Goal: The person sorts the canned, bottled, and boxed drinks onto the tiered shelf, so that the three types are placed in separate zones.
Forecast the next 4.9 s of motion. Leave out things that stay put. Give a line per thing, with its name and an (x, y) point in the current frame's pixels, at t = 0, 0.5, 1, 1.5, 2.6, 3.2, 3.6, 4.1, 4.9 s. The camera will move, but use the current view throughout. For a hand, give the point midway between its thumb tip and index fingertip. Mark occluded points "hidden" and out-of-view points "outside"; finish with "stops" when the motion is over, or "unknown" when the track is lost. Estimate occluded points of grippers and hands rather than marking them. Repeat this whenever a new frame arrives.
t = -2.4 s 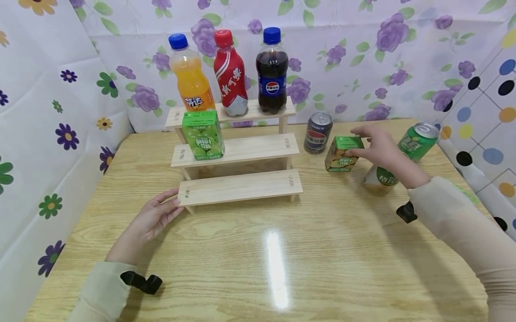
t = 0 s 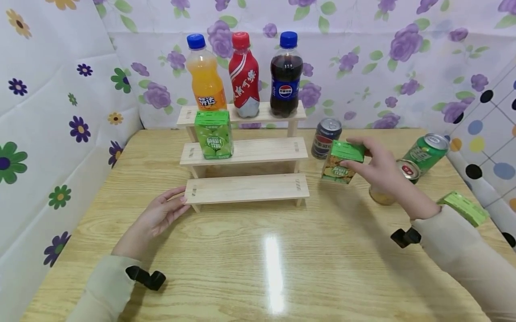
pineapple juice box: (343, 163) (326, 152) (312, 139) (278, 132) (261, 136) (256, 135) stops
right hand: (338, 151) (321, 138) (305, 126) (273, 120) (263, 127) (260, 127) (280, 129) (337, 142) (439, 172)

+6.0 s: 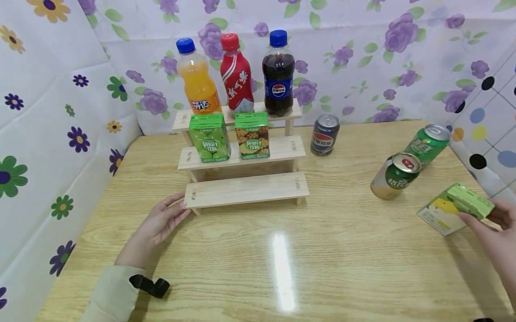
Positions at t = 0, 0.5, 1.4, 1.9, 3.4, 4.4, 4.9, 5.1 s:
pale green pear juice box: (455, 208) (457, 213) (427, 199) (384, 176) (289, 132) stops
right hand: (466, 204) (469, 203) (444, 191) (400, 168) (294, 118) (302, 116) (351, 122) (371, 129)

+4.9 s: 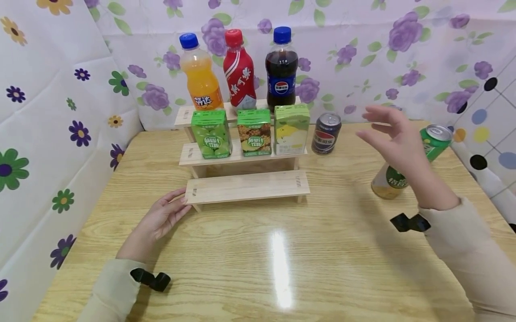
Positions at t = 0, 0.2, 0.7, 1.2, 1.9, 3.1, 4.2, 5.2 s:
dark green and gold can: (389, 182) (389, 182) (389, 182) (394, 175) (392, 178) (360, 199) (288, 187) (232, 177)
right hand: (354, 121) (374, 128) (400, 150) (395, 166) (389, 175) (357, 195) (286, 185) (227, 172)

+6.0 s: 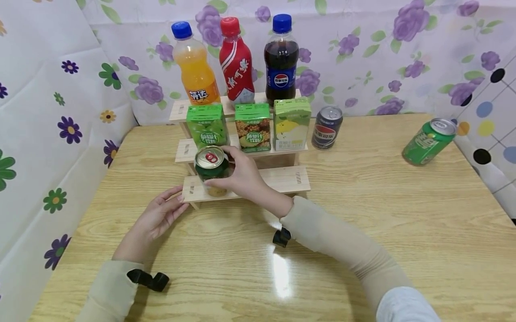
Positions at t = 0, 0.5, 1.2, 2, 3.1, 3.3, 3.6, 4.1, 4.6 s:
right hand: (208, 166) (204, 166) (245, 170) (344, 127) (434, 121) (433, 126) (428, 129) (426, 133) (424, 136)

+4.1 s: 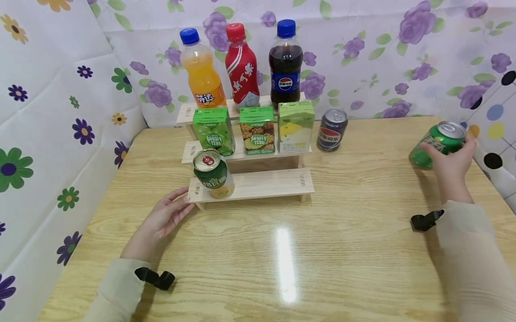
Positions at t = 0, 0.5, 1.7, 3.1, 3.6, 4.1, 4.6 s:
bright green soda can: (437, 144) (434, 148) (414, 170) (374, 182) (340, 173) (302, 168) (268, 172)
right hand: (433, 136) (431, 139) (407, 162) (371, 174) (339, 165) (301, 162) (265, 167)

